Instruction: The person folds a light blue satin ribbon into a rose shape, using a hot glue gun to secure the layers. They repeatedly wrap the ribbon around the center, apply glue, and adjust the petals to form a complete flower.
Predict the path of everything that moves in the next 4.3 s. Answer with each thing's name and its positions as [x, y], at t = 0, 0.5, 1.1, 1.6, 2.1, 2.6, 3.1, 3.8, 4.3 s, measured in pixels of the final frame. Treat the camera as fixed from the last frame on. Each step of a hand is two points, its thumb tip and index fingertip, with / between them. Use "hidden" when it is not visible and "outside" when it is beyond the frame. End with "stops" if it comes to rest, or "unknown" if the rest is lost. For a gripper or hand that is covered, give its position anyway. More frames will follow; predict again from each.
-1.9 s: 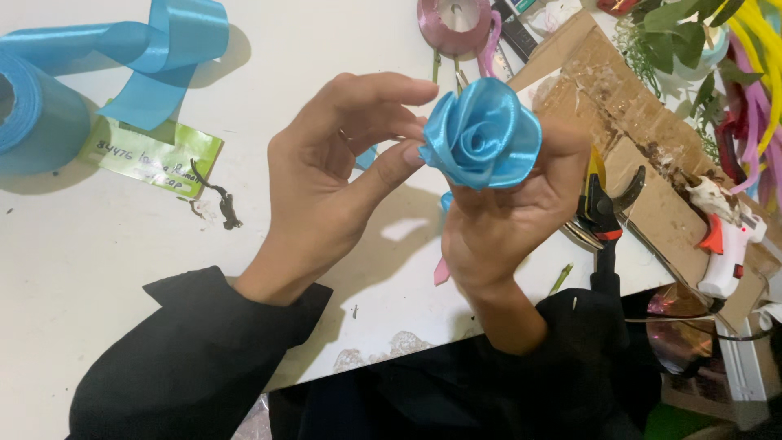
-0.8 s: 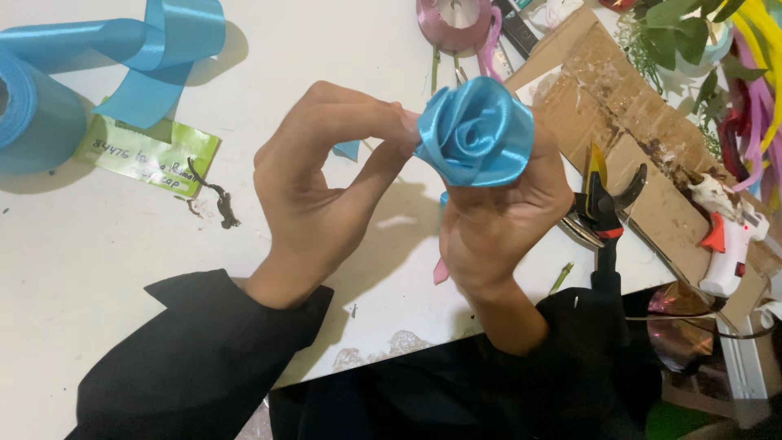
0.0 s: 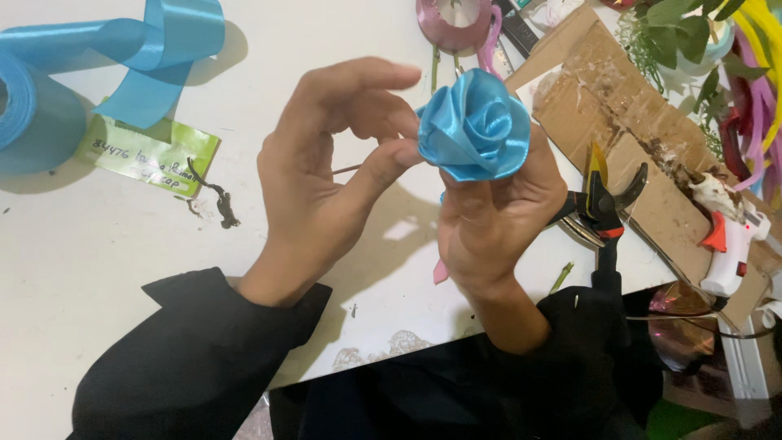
light blue satin ribbon rose: [473, 125] [460, 131] [457, 123] [447, 118] [451, 130] [455, 133] [460, 139] stops
light blue satin petal: [503, 163] [475, 176] [464, 169] [457, 163] [466, 176] [467, 179] [467, 185] [467, 187] [466, 191]
left hand: [418, 145]/[409, 99] [411, 149]/[410, 132] [409, 145]/[400, 128] [395, 133]/[392, 123] [402, 141]/[391, 131] [403, 140]/[398, 138] [410, 150]/[403, 139] [400, 142]/[398, 130] [402, 147]/[403, 130]
right hand: [454, 155]/[476, 136] [444, 160]/[457, 149] [437, 160]/[444, 148] [440, 164]/[466, 102] [422, 154]/[458, 158] [433, 151]/[457, 165] [449, 165]/[472, 171] [418, 168]/[453, 158] [425, 165]/[468, 182]

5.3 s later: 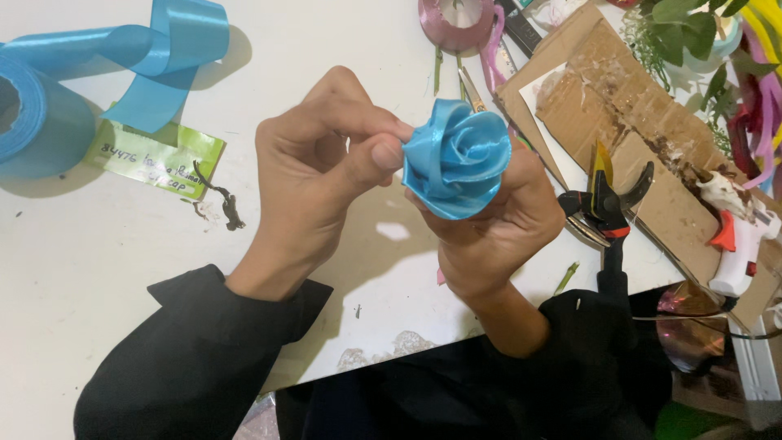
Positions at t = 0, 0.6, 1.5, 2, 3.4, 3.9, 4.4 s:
light blue satin ribbon rose: [457, 154] [463, 158] [466, 183] [459, 188] [433, 213] [412, 221] [414, 224]
light blue satin petal: [462, 203] [466, 204] [475, 225] [468, 231] [444, 255] [422, 262] [426, 265]
left hand: [398, 146]/[400, 139] [408, 165]/[403, 147] [413, 184]/[408, 161] [409, 182]/[404, 163] [383, 196]/[390, 174] [360, 199]/[374, 179] [366, 201]/[378, 181]
right hand: [410, 183]/[459, 188] [413, 173]/[470, 180] [425, 178]/[481, 200] [403, 228]/[464, 176] [361, 197]/[418, 138] [356, 201]/[405, 135] [368, 205]/[420, 140]

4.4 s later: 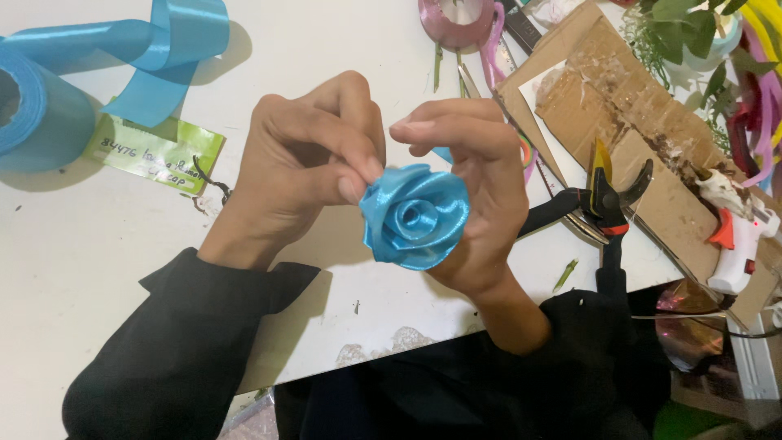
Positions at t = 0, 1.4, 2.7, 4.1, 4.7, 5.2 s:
light blue satin ribbon rose: [413, 216] [432, 193] [437, 192] [377, 100] [494, 107] [575, 202]
light blue satin petal: [424, 258] [435, 234] [443, 231] [428, 183] [565, 254] [605, 263]
left hand: [364, 192]/[376, 173] [386, 173]/[386, 157] [387, 173]/[387, 157] [352, 150]/[359, 127] [485, 219]/[492, 177] [572, 254]/[556, 244]
right hand: [367, 198]/[419, 133] [385, 197]/[431, 170] [429, 166]/[444, 202] [401, 183]/[432, 177] [516, 251]/[535, 207] [570, 276]/[605, 208]

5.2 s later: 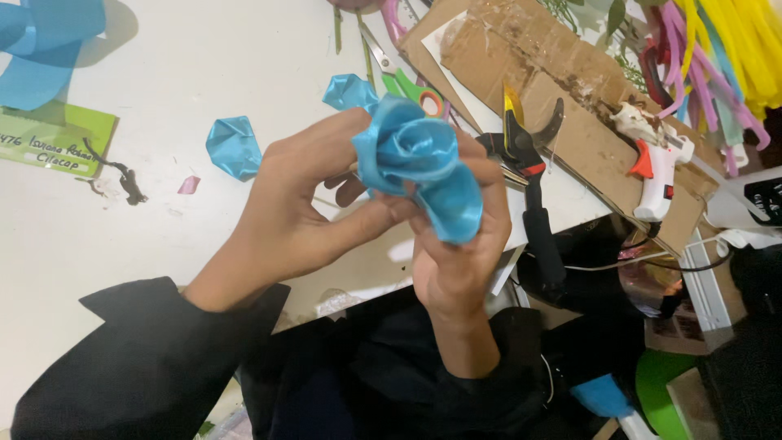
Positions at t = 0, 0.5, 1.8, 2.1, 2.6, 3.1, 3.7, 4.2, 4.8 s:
light blue satin ribbon rose: [407, 147] [271, 87] [359, 171] [360, 180] [360, 200] [363, 191] [365, 170] [346, 150] [344, 164]
light blue satin petal: [452, 203] [401, 166] [443, 189] [443, 184] [446, 190] [446, 190] [440, 188] [434, 198] [437, 194]
white and orange hot glue gun: [657, 154] [657, 154] [630, 158] [618, 163] [605, 173] [610, 176] [598, 174] [581, 179] [582, 176]
left hand: [415, 196]/[400, 190] [373, 140]/[356, 132] [408, 180]/[399, 137] [411, 176]/[403, 132] [418, 187]/[411, 128] [416, 184]/[413, 131] [408, 192]/[408, 128] [411, 194]/[408, 142] [416, 192]/[411, 136]
right hand: [421, 219]/[445, 151] [713, 207]/[721, 204] [569, 186]/[660, 144] [570, 191]/[667, 152] [573, 191]/[652, 138] [576, 197]/[643, 162] [555, 191]/[647, 129] [539, 202]/[617, 153] [541, 202]/[623, 142]

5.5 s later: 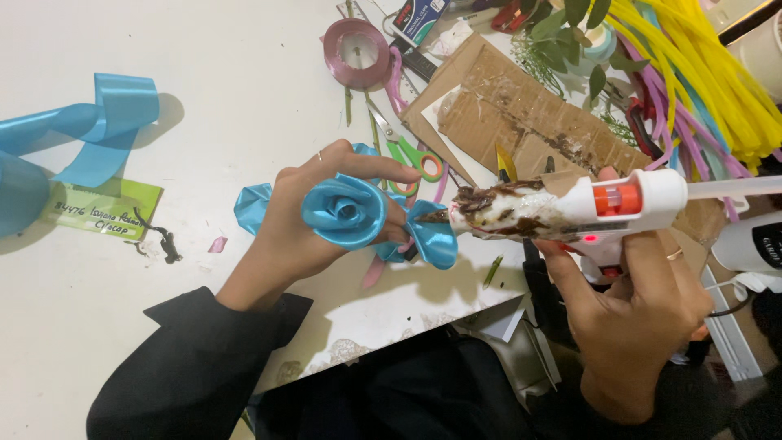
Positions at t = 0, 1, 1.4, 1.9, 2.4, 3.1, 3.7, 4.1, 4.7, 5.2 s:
light blue satin ribbon rose: [345, 211] [345, 215] [344, 216] [345, 221] [336, 213] [344, 194] [306, 151] [350, 136] [362, 146] [381, 158]
light blue satin petal: [433, 233] [431, 239] [432, 239] [432, 247] [433, 239] [439, 216] [474, 196] [427, 191] [402, 190] [402, 203]
white and orange hot glue gun: [572, 211] [577, 210] [577, 198] [712, 161] [641, 191] [609, 199] stops
left hand: [411, 226]/[409, 184] [407, 213]/[413, 189] [398, 203]/[411, 208] [401, 214]/[410, 199] [412, 234]/[404, 222] [397, 223]/[385, 165] [297, 180]/[314, 173] [307, 169]/[326, 166] [322, 173]/[336, 172] [330, 178]/[345, 173]
right hand: [536, 238]/[613, 186] [538, 233]/[609, 186] [535, 225]/[620, 173] [638, 203]/[678, 188] [623, 207]/[667, 211] [415, 231]/[435, 228] [440, 210]/[476, 202] [408, 203]/[441, 196] [378, 205]/[418, 195] [376, 202]/[414, 191]

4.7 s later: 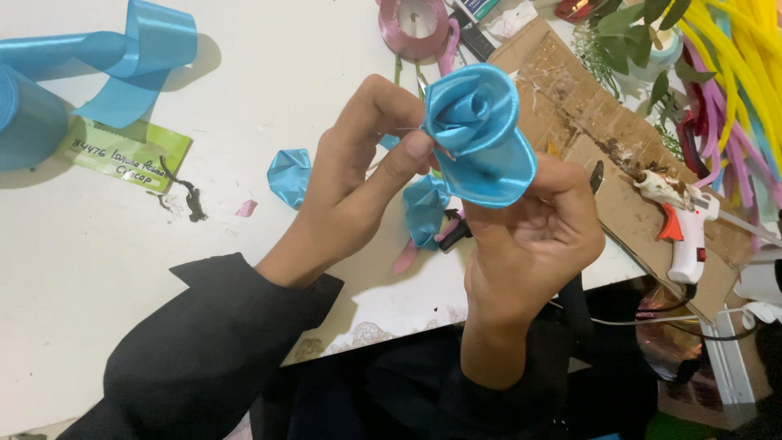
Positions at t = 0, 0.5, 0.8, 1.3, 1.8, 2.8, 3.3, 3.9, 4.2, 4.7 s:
light blue satin ribbon rose: [470, 110] [482, 129] [486, 131] [482, 133] [469, 143] [471, 148] [472, 145] [470, 151] stops
light blue satin petal: [491, 169] [491, 183] [490, 179] [489, 175] [482, 185] [482, 189] [485, 186] [483, 190] stops
left hand: [422, 135]/[428, 137] [428, 143]/[436, 140] [429, 141]/[438, 138] [428, 140]/[434, 140] [410, 142]/[424, 141] [406, 141]/[425, 148] [410, 138]/[428, 149] [412, 137]/[431, 145] [414, 136]/[433, 141] [418, 136]/[436, 138]
right hand: [463, 181]/[506, 176] [462, 177]/[505, 171] [467, 169]/[506, 179] [460, 162]/[500, 181] [439, 165]/[489, 184] [437, 159]/[489, 169] [465, 151]/[489, 176] [440, 164]/[491, 181] [438, 166]/[491, 179] [415, 178]/[495, 158]

